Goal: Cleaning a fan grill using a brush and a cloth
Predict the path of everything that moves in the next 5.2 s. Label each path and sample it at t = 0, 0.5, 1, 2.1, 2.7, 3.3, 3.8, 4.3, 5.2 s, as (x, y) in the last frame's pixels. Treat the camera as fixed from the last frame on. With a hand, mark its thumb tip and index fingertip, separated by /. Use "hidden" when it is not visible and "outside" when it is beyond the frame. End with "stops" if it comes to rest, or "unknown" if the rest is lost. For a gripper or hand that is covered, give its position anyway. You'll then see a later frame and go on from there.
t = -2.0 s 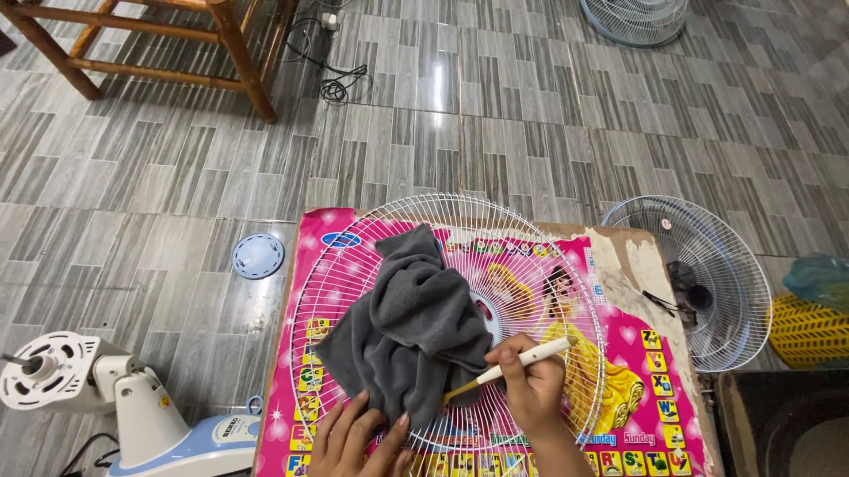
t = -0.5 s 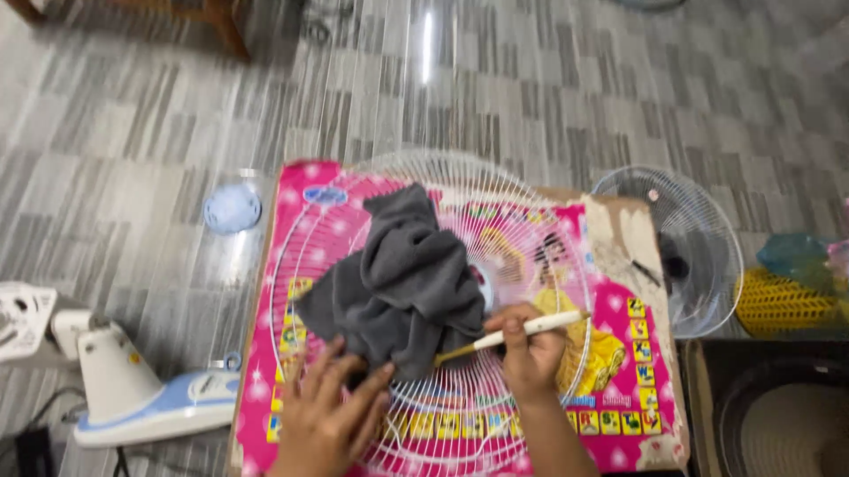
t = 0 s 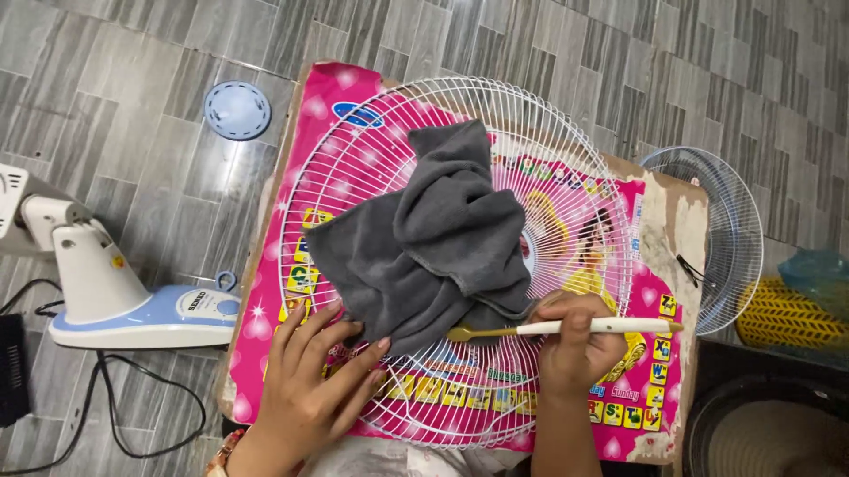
white wire fan grill: (458, 258) (452, 283) (458, 269) (463, 269) (458, 268) (459, 266) (461, 267) (460, 273) (464, 275)
left hand: (382, 371)/(383, 339) (378, 373)/(402, 332) (384, 375)/(405, 331) (388, 375)/(405, 336) (395, 375)/(409, 338) (403, 373)/(424, 331) (390, 382)/(404, 346) (394, 394)/(404, 354) (401, 398)/(408, 364)
right hand: (579, 311)/(552, 317) (564, 309)/(539, 315) (571, 313)/(545, 317) (572, 311)/(544, 316) (567, 312)/(542, 317) (564, 310)/(541, 316) (566, 312)/(541, 317) (557, 306)/(532, 312) (565, 313)/(544, 316)

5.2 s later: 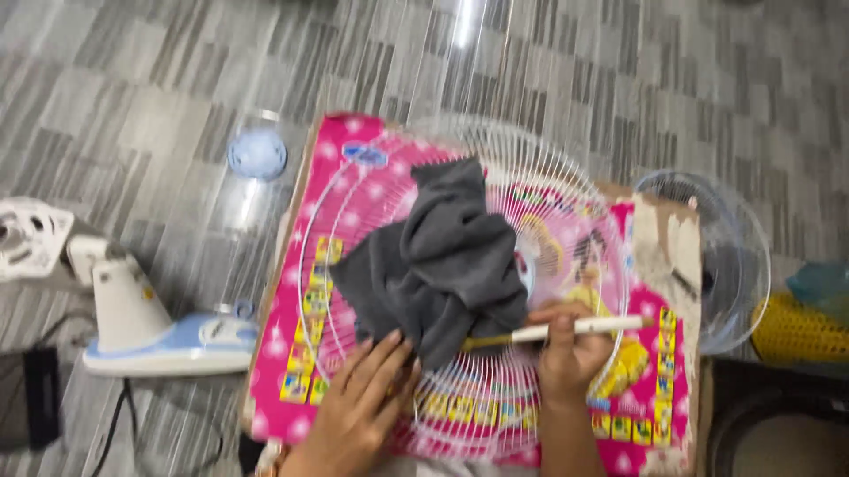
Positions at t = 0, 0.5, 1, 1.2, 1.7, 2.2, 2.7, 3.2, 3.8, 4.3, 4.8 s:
white and yellow toothbrush: (554, 330) (552, 340) (555, 329) (553, 331) (557, 329) (560, 325) (560, 321) (565, 323) (577, 323) (569, 335) (572, 341)
white wire fan grill: (464, 282) (463, 292) (468, 280) (472, 280) (477, 271) (481, 269) (488, 271) (487, 274) (492, 268) (488, 267) (481, 263)
left hand: (412, 399)/(417, 366) (410, 395)/(415, 372) (424, 388)/(433, 353) (410, 401)/(418, 369) (405, 387)/(424, 364) (402, 403)/(425, 372) (415, 399)/(433, 374) (409, 400)/(431, 377) (435, 394)/(438, 370) (426, 403)/(431, 375) (417, 406)/(430, 380)
right hand: (560, 313)/(542, 318) (555, 313)/(537, 320) (557, 313)/(538, 321) (555, 313)/(534, 320) (553, 311)/(532, 319) (556, 308)/(534, 316) (550, 306)/(530, 314) (560, 309)/(535, 318) (574, 312)/(546, 318) (566, 326)/(538, 328) (570, 332)/(540, 331)

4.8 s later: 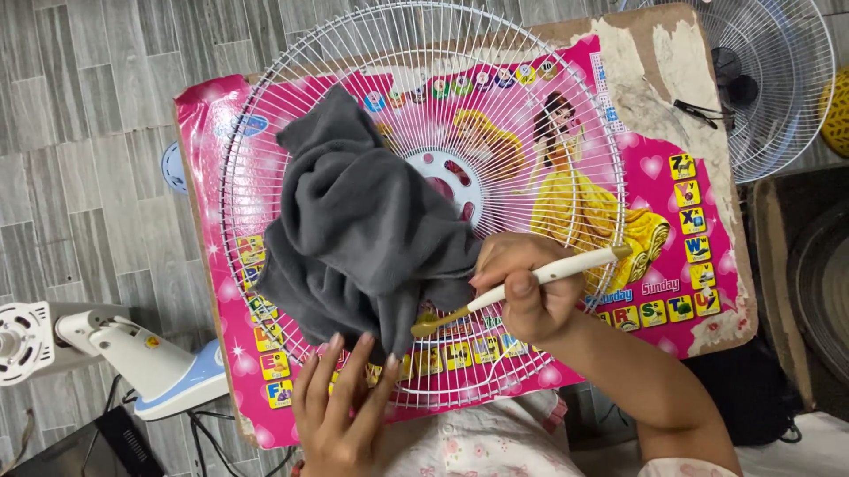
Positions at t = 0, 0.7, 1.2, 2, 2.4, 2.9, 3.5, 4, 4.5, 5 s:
dark grey cloth: (362, 223) (363, 216) (391, 144) (392, 147) (391, 145) (389, 143) (379, 213) (382, 223) stops
white and yellow toothbrush: (523, 285) (529, 282) (477, 281) (462, 306) (485, 269) (461, 298) (548, 269) (542, 261) stops
white wire fan grill: (423, 204) (419, 209) (406, 212) (406, 208) stops
left hand: (395, 387)/(398, 358) (389, 358)/(399, 328) (393, 228)/(388, 229) (382, 221)/(386, 240) (380, 222)/(384, 241) (379, 223)/(385, 239) (388, 360)/(387, 337) (408, 387)/(395, 357) (415, 383)/(399, 348) (423, 389)/(405, 350)
right hand: (513, 278)/(486, 281) (539, 272)/(498, 276) (462, 282)/(468, 284) (436, 294)/(451, 312) (466, 253)/(466, 277) (451, 280)/(453, 294) (567, 240)/(542, 262) (569, 229)/(536, 254) (562, 228)/(531, 253) (563, 230)/(529, 253)

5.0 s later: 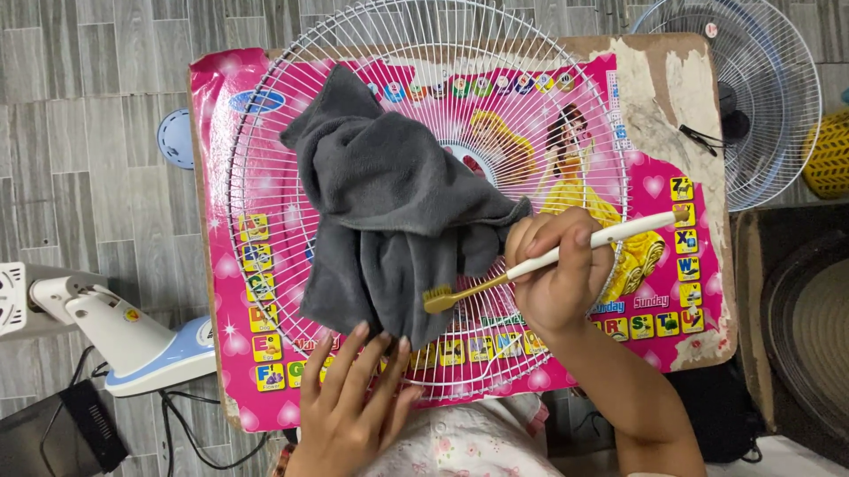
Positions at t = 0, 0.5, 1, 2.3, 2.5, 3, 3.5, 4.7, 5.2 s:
white and yellow toothbrush: (554, 256) (553, 256) (553, 256) (557, 229) (558, 228) (553, 229) (552, 227) (555, 223) (559, 225)
left hand: (419, 381)/(405, 340) (430, 376)/(407, 344) (437, 376)/(412, 336) (406, 333)/(410, 289) (413, 382)/(402, 343) (428, 368)/(415, 329) (436, 386)/(418, 348) (455, 356)/(432, 305) (456, 353)/(434, 297)
right hand: (583, 232)/(544, 252) (582, 232)/(543, 251) (581, 231)/(540, 250) (614, 181)/(569, 211) (614, 180)/(569, 210) (610, 179)/(567, 209) (606, 176)/(564, 207) (611, 175)/(564, 204) (614, 176)/(570, 207)

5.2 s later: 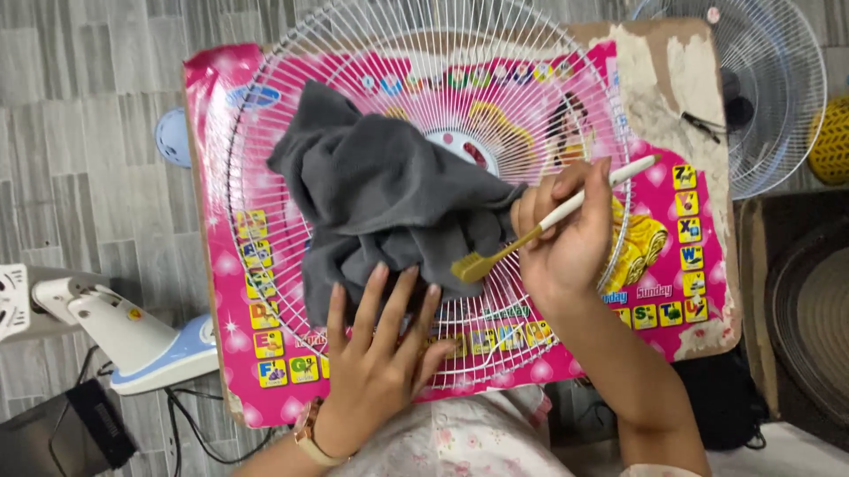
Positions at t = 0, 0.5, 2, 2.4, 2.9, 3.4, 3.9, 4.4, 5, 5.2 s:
dark grey cloth: (385, 201) (383, 219) (376, 217) (376, 218) (375, 222) (374, 226) (372, 210) (379, 206) (378, 235) (374, 233)
white wire fan grill: (428, 187) (428, 191) (432, 184) (436, 183) (438, 181) (437, 186) (438, 184) (444, 191) (450, 181) (446, 188)
left hand: (457, 346)/(434, 291) (466, 387)/(435, 332) (454, 377)/(438, 375) (461, 376)/(442, 379) (463, 380)/(439, 385) (460, 381)/(433, 386) (449, 387)/(383, 291) (371, 305)/(376, 298) (458, 377)/(453, 365) (491, 379)/(471, 339)
right hand: (609, 166)/(566, 198) (603, 169)/(561, 201) (599, 167)/(560, 197) (602, 167)/(562, 195) (602, 166)/(562, 195) (599, 168)/(560, 198) (599, 168)/(559, 199) (590, 168)/(554, 199) (597, 166)/(558, 199) (591, 169)/(553, 201)

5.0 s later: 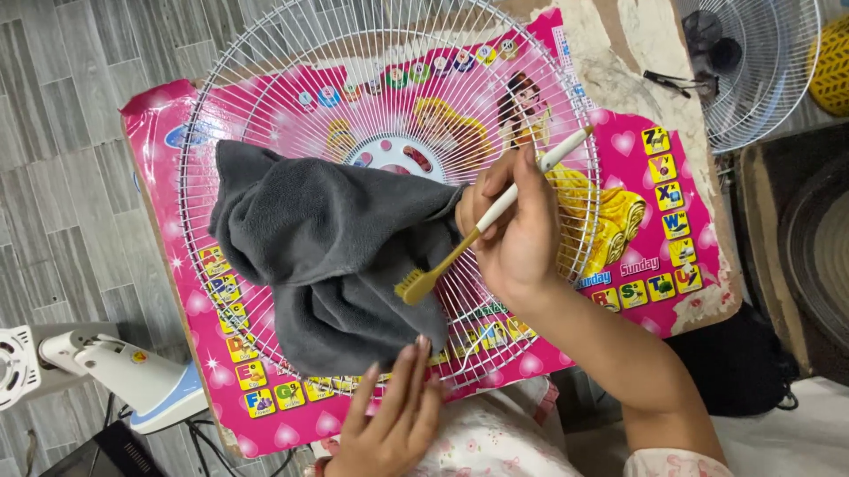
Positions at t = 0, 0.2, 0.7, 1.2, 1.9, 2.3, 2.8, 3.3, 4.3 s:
dark grey cloth: (337, 252) (333, 250) (336, 259) (343, 270) (343, 269) (352, 286) (308, 265) stops
white and yellow toothbrush: (495, 213) (492, 212) (488, 214) (494, 213) (503, 210) (510, 216) (517, 200) stops
white wire fan grill: (390, 189) (389, 197) (393, 201) (394, 198) (396, 196) (393, 204) (363, 205) (360, 204) (364, 197)
left hand: (439, 384)/(431, 374) (476, 381)/(446, 346) (459, 382)/(444, 363) (458, 389)/(436, 387) (457, 393)/(438, 377) (452, 398)/(444, 396) (350, 353)/(327, 368) (386, 376)/(372, 364) (427, 403)/(391, 384)
right hand: (534, 153)/(499, 196) (529, 156)/(495, 197) (525, 157)/(492, 197) (531, 158)/(497, 198) (540, 151)/(503, 191) (534, 156)/(506, 195) (548, 154)/(511, 189) (548, 164)/(506, 195) (547, 162)/(503, 191)

